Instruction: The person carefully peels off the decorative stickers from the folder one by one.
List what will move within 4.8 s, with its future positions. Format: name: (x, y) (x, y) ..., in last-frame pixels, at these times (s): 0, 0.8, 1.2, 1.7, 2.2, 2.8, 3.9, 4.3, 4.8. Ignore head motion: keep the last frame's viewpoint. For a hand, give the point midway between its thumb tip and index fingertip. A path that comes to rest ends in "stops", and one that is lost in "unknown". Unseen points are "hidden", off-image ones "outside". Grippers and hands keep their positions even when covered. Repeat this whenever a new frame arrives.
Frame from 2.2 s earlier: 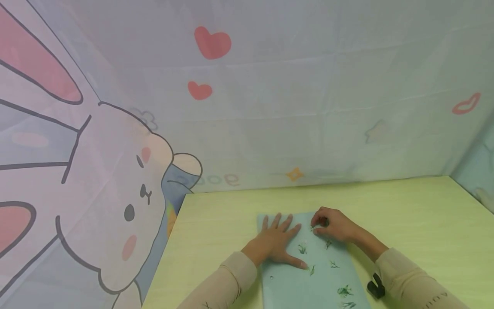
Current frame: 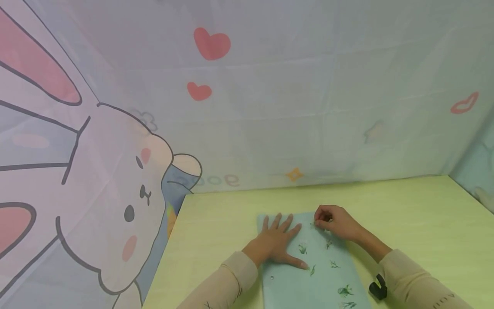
small green sprig sticker: (313, 225) (317, 220) (326, 215) (345, 206) (353, 204) (353, 207) (350, 215) stops
right hand: (310, 218) (314, 216) (322, 212) (339, 203) (347, 202) (348, 204) (347, 211) (346, 210) (341, 207)

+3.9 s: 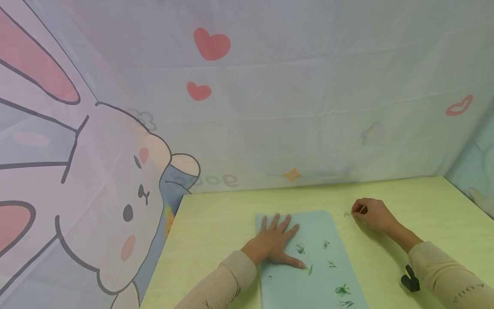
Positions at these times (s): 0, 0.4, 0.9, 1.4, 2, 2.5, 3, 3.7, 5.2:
white flower sticker with thin leaves: (326, 245) (326, 245) (326, 245) (326, 245) (326, 245) (326, 245) (326, 245) (315, 235) (315, 236)
right hand: (344, 211) (343, 210) (338, 207) (327, 207) (315, 218) (307, 224) (307, 229) stops

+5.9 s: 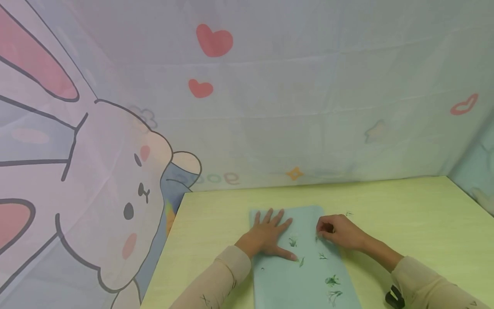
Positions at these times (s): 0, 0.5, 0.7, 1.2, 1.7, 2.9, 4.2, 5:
white flower sticker with thin leaves: (317, 238) (317, 236) (317, 235) (317, 234) (317, 232) (318, 225) (330, 214) (347, 208)
right hand: (313, 228) (313, 226) (314, 226) (313, 226) (312, 223) (314, 218) (326, 208) (342, 202)

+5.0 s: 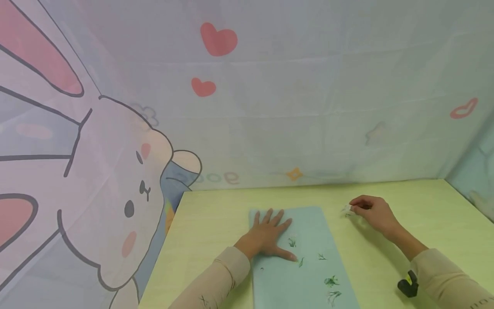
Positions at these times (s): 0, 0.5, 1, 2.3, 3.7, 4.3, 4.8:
white flower sticker with thin leaves: (347, 209) (358, 207) (362, 211) (360, 214) hidden hidden (359, 212)
right hand: (342, 203) (353, 203) (357, 207) (358, 209) (341, 205) (324, 209) (309, 214)

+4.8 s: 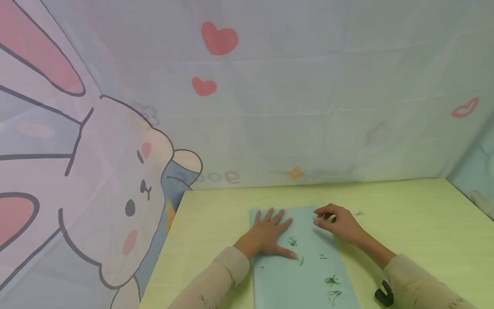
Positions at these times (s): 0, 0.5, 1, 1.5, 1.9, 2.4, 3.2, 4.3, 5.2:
leafy green flower sticker: (293, 241) (293, 241) (293, 241) (293, 241) (293, 239) (294, 239) (296, 238) (299, 229) (314, 223)
right hand: (309, 214) (298, 218) (292, 225) (289, 231) (289, 231) (290, 231) (293, 227) (301, 223) (314, 212)

